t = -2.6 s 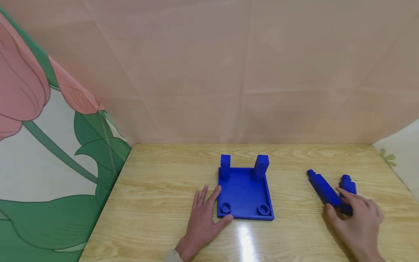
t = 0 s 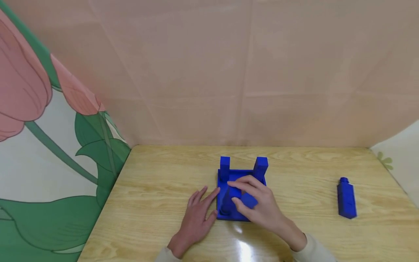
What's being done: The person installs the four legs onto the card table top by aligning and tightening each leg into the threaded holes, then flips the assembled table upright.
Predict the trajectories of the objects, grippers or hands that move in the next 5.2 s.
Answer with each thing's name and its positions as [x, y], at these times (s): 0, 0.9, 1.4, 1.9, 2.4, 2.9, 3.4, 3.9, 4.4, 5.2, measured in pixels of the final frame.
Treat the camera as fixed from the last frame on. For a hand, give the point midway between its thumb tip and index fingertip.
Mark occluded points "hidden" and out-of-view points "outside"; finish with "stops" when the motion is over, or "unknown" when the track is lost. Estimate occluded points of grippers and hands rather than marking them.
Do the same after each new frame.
right hand: [239, 191] [232, 196] [235, 196] [233, 194] [233, 196] [234, 192] [235, 198] stops

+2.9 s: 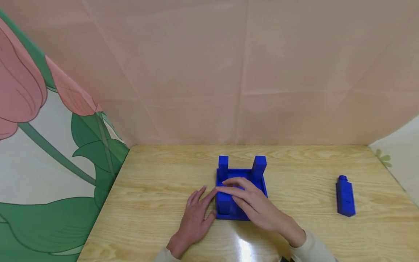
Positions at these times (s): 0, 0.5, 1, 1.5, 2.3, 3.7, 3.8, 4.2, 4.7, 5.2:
right hand: [233, 192] [233, 198] [232, 195] [233, 199] [232, 197] [231, 199] [230, 199] [230, 200] [232, 195] [272, 187]

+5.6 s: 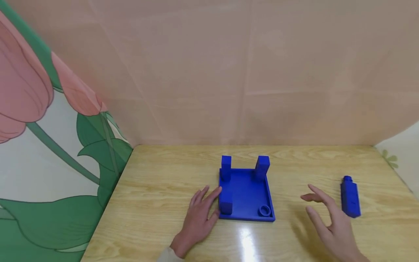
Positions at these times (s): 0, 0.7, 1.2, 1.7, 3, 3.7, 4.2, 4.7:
blue screw-in table leg: [350, 197] [350, 197] [350, 197] [345, 195] [347, 196] [293, 196] [274, 201] [271, 202]
right hand: [317, 196] [354, 196] [365, 201] [368, 200] [374, 199] [307, 191] [287, 196] [280, 197]

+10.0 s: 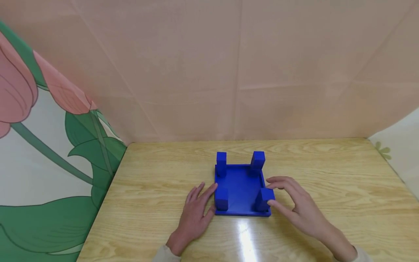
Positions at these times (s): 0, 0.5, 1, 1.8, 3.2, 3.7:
blue square table top: [242, 190] [242, 190] [242, 190] [242, 190] [245, 185] [249, 196]
blue screw-in table leg: [222, 199] [222, 199] [222, 199] [222, 199] [222, 195] [224, 182]
blue screw-in table leg: [264, 199] [264, 200] [265, 200] [265, 200] [276, 194] [278, 183]
right hand: [276, 196] [275, 196] [283, 192] [274, 198] [276, 204] [288, 201]

